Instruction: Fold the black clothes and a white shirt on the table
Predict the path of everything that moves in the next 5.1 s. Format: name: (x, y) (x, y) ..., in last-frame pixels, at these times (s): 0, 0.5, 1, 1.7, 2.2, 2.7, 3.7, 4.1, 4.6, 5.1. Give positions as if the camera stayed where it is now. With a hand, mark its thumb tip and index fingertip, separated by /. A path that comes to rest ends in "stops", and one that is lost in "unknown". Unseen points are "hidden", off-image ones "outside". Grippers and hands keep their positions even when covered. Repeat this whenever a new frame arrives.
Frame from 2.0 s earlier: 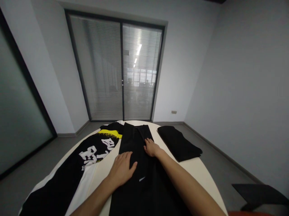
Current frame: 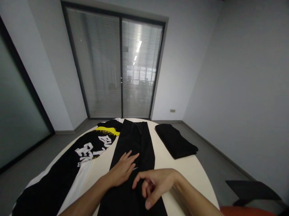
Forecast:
black drawstring pants: (138, 165) (137, 165) (137, 166) (139, 176) (139, 177) (139, 177) (141, 175) (139, 170) (140, 166) (140, 176)
left hand: (133, 165)/(140, 155) (131, 164)/(137, 157) (132, 164)/(140, 158) (139, 178)/(147, 172) (141, 183)/(148, 173) (138, 181)/(147, 175) (140, 194)/(145, 193) outside outside/(156, 201) (143, 180)/(148, 166)
right hand: outside/(132, 192) (140, 200)/(134, 197) (137, 206)/(131, 200) (155, 152)/(154, 147) (151, 144)/(147, 142) (144, 140)/(142, 140) (142, 143)/(140, 141) (143, 142)/(140, 141) (142, 143)/(140, 138) (144, 141)/(143, 140)

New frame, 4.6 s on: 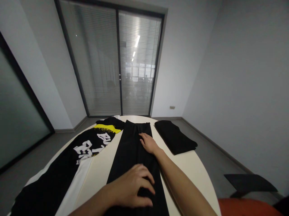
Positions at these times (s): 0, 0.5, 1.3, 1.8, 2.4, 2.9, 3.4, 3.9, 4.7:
black drawstring pants: (139, 162) (140, 172) (140, 167) stops
left hand: (151, 212)/(155, 197) (142, 176)/(147, 162) (140, 172)/(143, 153) (142, 150)/(143, 143) (140, 146)/(143, 144) (139, 145)/(143, 139) (139, 146)/(142, 140) (139, 146)/(143, 141) (140, 147)/(140, 141)
right hand: (141, 140)/(139, 135) (144, 138)/(142, 137) (142, 126)/(143, 127) (142, 127)/(145, 128) (147, 122)/(146, 121) (149, 125)/(146, 121) (147, 127)/(145, 126) (145, 126)/(145, 120) (147, 126)/(147, 122)

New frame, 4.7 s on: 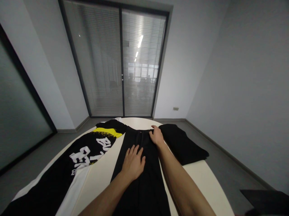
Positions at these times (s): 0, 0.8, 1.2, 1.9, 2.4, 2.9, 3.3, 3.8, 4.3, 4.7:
black drawstring pants: (142, 178) (139, 182) (143, 179) (143, 173) (145, 171) (142, 166) (142, 166) (142, 166) (142, 156) (142, 152)
left hand: (143, 157)/(143, 148) (134, 151)/(136, 145) (136, 160)/(138, 149) (136, 156)/(136, 149) (135, 161)/(136, 158) (132, 158)/(134, 155) (131, 159)/(133, 154) (131, 158)/(134, 156) (140, 188)/(145, 167) (139, 166)/(140, 160)

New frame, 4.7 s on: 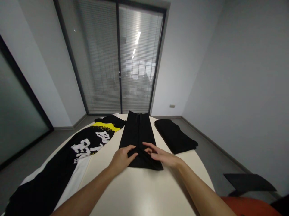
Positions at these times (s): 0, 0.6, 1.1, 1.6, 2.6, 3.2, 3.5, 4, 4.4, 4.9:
black drawstring pants: (139, 142) (139, 141) (141, 146) (142, 158) (141, 167) (141, 170) (141, 172) (140, 173) (140, 174) (139, 177)
left hand: (136, 153)/(137, 149) (131, 165)/(136, 146) (131, 147)/(134, 141) (130, 158)/(132, 160) (129, 158)/(134, 152) (129, 155)/(131, 145) (129, 147)/(130, 139) (127, 152)/(128, 144) (126, 143)/(124, 133) (125, 145)/(125, 140)
right hand: (150, 157)/(142, 145) (150, 153)/(148, 154) (155, 148)/(150, 147) (155, 161)/(154, 162) (155, 158)/(155, 159) (153, 154)/(153, 154) (154, 152)/(155, 153) (153, 154)/(153, 153) (154, 142)/(153, 141) (150, 153)/(151, 152)

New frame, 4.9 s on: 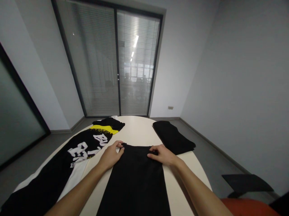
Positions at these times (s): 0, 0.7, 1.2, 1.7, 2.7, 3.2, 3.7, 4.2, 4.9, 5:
black drawstring pants: (137, 181) (137, 179) (137, 178) (137, 178) (136, 178) (136, 178) (137, 178) (135, 167) (138, 161) (138, 160)
left hand: (123, 148)/(123, 143) (122, 149)/(124, 139) (121, 147)/(120, 137) (120, 149)/(119, 138) (121, 145)/(122, 141) (121, 143)/(121, 136) (130, 154)/(132, 147) (127, 151)/(129, 148) stops
right hand: (148, 155)/(149, 154) (151, 147)/(148, 143) (154, 146)/(152, 142) (152, 147)/(153, 145) (151, 146)/(153, 146) (150, 144)/(150, 137) (139, 157)/(137, 146) (138, 166)/(134, 154) (142, 155)/(141, 148) (143, 153)/(142, 147)

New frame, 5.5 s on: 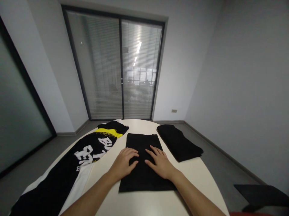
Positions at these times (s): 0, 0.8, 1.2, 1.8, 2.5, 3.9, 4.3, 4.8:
black drawstring pants: (145, 160) (145, 161) (143, 172) (143, 174) (142, 174) (143, 169) (143, 160) (143, 158)
left hand: (136, 161)/(140, 157) (137, 161)/(141, 155) (132, 151)/(132, 161) (135, 159)/(136, 149) (122, 152)/(121, 153) (126, 150)/(125, 144) (126, 143)/(127, 140) (128, 144)/(129, 139)
right hand: (146, 161)/(146, 150) (150, 158)/(148, 149) (151, 159)/(149, 153) (149, 161)/(148, 148) (157, 152)/(158, 151) (158, 149)/(160, 145) (159, 147)/(158, 142) (159, 149)/(158, 147)

